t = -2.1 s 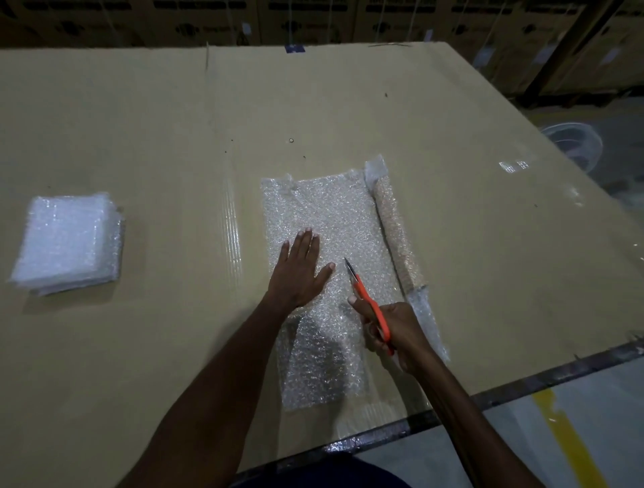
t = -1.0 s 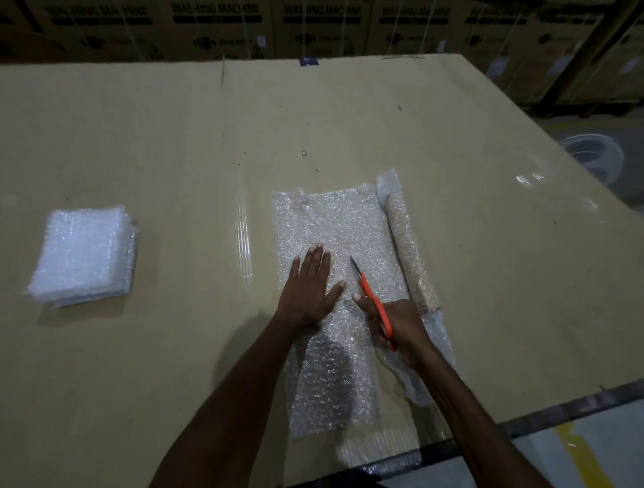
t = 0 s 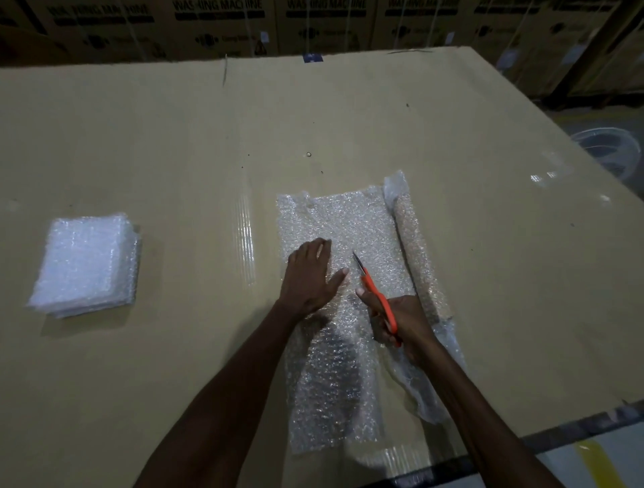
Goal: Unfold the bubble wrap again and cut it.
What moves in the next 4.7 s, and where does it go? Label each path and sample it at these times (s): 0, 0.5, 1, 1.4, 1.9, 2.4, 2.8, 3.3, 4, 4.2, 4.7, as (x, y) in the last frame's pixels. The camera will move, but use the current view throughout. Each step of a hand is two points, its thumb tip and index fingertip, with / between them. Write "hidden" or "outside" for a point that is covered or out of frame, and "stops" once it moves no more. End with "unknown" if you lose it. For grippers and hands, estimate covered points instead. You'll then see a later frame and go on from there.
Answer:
orange-handled scissors: (373, 289) (370, 282) (363, 272) (361, 265) (357, 256) (356, 251) (353, 244) (352, 241) (348, 231) (350, 233) (348, 227)
cut bubble wrap strip: (327, 320) (325, 316) (326, 316) (325, 316) (324, 317) (321, 310) (323, 308) stops
left hand: (344, 268)/(327, 242) (338, 261)/(328, 233) (339, 263)/(324, 233) (339, 264)/(324, 233) (336, 254)/(322, 225) (328, 235)/(322, 219) (328, 237)/(320, 211) stops
right hand: (356, 291)/(371, 324) (355, 285)/(367, 320) (347, 274)/(359, 304) (343, 266)/(358, 298) (340, 258)/(360, 290) (340, 254)/(358, 284) (338, 247)/(356, 273) (336, 241)/(352, 268) (334, 231)/(351, 259) (334, 233)/(347, 262) (333, 226)/(347, 252)

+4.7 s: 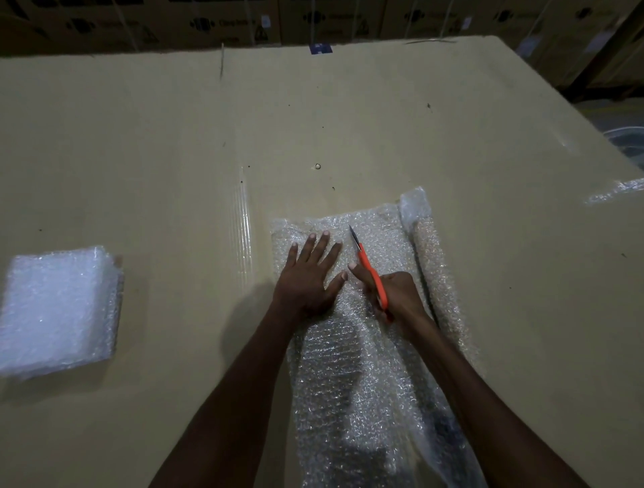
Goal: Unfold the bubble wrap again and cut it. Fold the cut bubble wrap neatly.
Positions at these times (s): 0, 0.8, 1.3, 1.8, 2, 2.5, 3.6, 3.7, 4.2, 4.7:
orange-handled scissors: (369, 268) (365, 257) (363, 250) (360, 246) (362, 250) (371, 280) (383, 300) stops
cut bubble wrap strip: (335, 352) (336, 352) (336, 351) (336, 350) (337, 348) (323, 367) (292, 369) (282, 366) (239, 362) (227, 385)
left hand: (343, 272)/(337, 241) (343, 273)/(335, 241) (343, 274)/(335, 241) (342, 275)/(334, 244) (341, 275)/(334, 243) (319, 332)/(308, 304) (289, 405)/(282, 372) (272, 406)/(267, 372) (219, 407)/(208, 363) (207, 457)/(209, 399)
right hand: (350, 266)/(367, 297) (345, 256)/(362, 286) (344, 249)/(359, 276) (341, 246)/(355, 270) (343, 253)/(362, 280) (374, 299)/(387, 316) (303, 410)/(309, 376) (281, 414)/(295, 364) (240, 424)/(261, 361) (264, 468)/(271, 429)

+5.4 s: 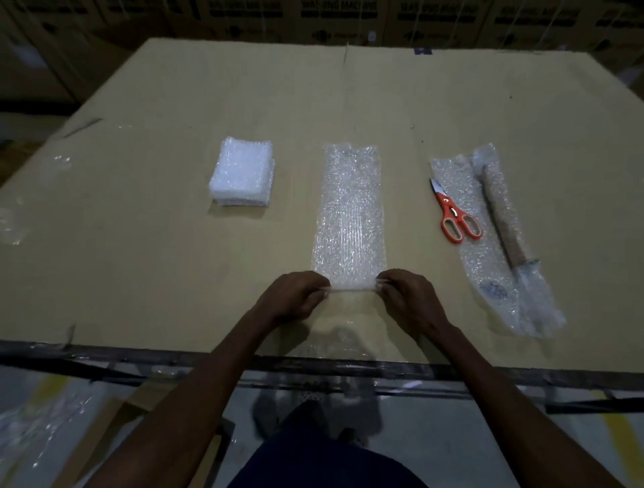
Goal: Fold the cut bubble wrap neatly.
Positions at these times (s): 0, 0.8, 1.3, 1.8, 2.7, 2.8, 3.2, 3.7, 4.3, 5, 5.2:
cut bubble wrap strip: (351, 216) (349, 189) (351, 186) (349, 174) (349, 188) (347, 187) (350, 187) (357, 188) (347, 184) (332, 175) (332, 179)
left hand: (325, 291)/(326, 284) (325, 181)/(324, 177) (330, 152)/(327, 151) (331, 154)/(327, 143) (345, 168)/(348, 155) (345, 169)/(346, 155) (333, 183)/(327, 173) (338, 198)/(332, 184) (338, 190)/(333, 173) (302, 175)/(304, 170) (313, 170)/(312, 162)
right hand: (381, 284)/(379, 283) (374, 176)/(375, 178) (374, 152)/(375, 156) (369, 152)/(373, 146) (360, 187)/(360, 175) (358, 184)/(362, 177) (365, 193)/(361, 181) (396, 180)/(404, 176) (378, 181)/(379, 171) (319, 176)/(326, 171) (343, 175)/(347, 168)

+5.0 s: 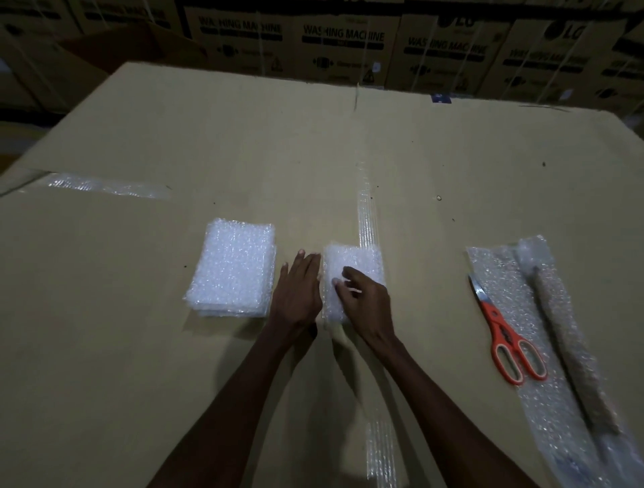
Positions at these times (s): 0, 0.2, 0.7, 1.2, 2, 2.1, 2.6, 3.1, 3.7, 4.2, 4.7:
cut bubble wrap strip: (353, 278) (352, 282) (349, 282) (354, 284) (395, 308) (388, 325) (290, 284) (237, 249) (229, 254) (232, 265) (231, 264)
left hand: (314, 276)/(315, 260) (329, 273)/(325, 254) (334, 289)/(328, 261) (334, 291)/(327, 263) (371, 312)/(366, 306) (366, 327)/(360, 321) (263, 282)/(261, 282) (218, 247)/(201, 254) (210, 234)/(205, 207) (218, 274)/(220, 248) (221, 273)/(223, 249)
right hand: (337, 280)/(344, 269) (368, 279)/(371, 266) (344, 291)/(348, 268) (365, 276)/(377, 282) (412, 310)/(413, 298) (410, 327)/(410, 316) (313, 291)/(324, 282) (258, 254)/(270, 254) (240, 240)/(258, 227) (232, 269)/(244, 241) (221, 269)/(245, 243)

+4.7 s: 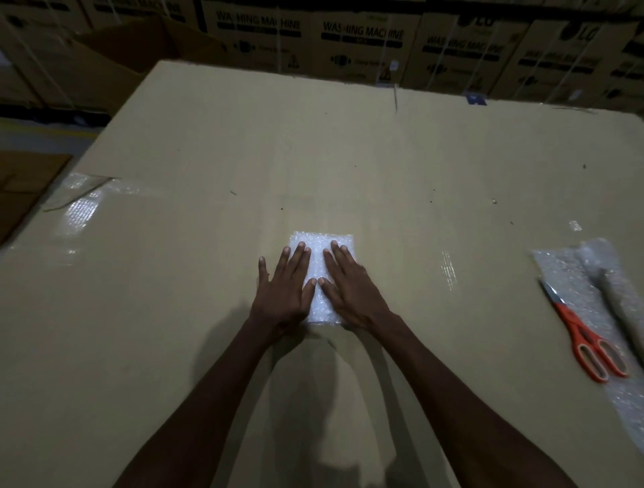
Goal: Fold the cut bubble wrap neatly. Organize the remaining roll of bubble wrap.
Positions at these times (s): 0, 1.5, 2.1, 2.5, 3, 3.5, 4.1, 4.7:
bubble wrap roll: (626, 307) (626, 307) (626, 307) (626, 307) (626, 307) (626, 307) (626, 307) outside
stack of folded bubble wrap: (319, 279) (342, 262) (327, 257) (314, 275) stops
left hand: (309, 281)/(303, 256) (308, 269)/(309, 262) (313, 260)/(279, 239) (302, 277)/(289, 240) (299, 281)/(300, 248) (304, 272)/(304, 241) (472, 342)/(453, 307) (620, 380)/(601, 342)
right hand: (319, 277)/(328, 251) (354, 277)/(357, 254) (342, 261)/(355, 247) (325, 276)/(349, 249) (308, 282)/(320, 248) (325, 273)/(337, 236) (514, 346)/(504, 316) outside

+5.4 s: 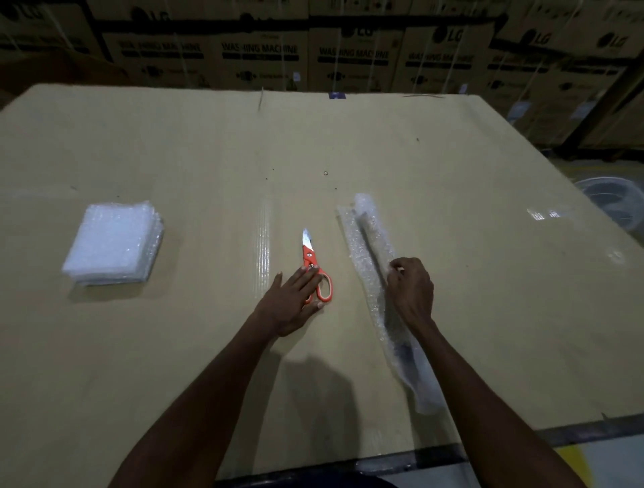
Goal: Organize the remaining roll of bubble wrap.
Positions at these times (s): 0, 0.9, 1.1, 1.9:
orange-handled scissors: (312, 268) (266, 265) (266, 262) (276, 273)
bubble wrap roll: (396, 292) (355, 290) (357, 278) (331, 196)
left hand: (321, 301)/(319, 273) (310, 284)/(310, 250) (309, 274)/(316, 251) (295, 214)/(294, 194)
right hand: (394, 275)/(392, 268) (344, 295)/(340, 271) (351, 287)/(352, 265) (340, 218)/(338, 200)

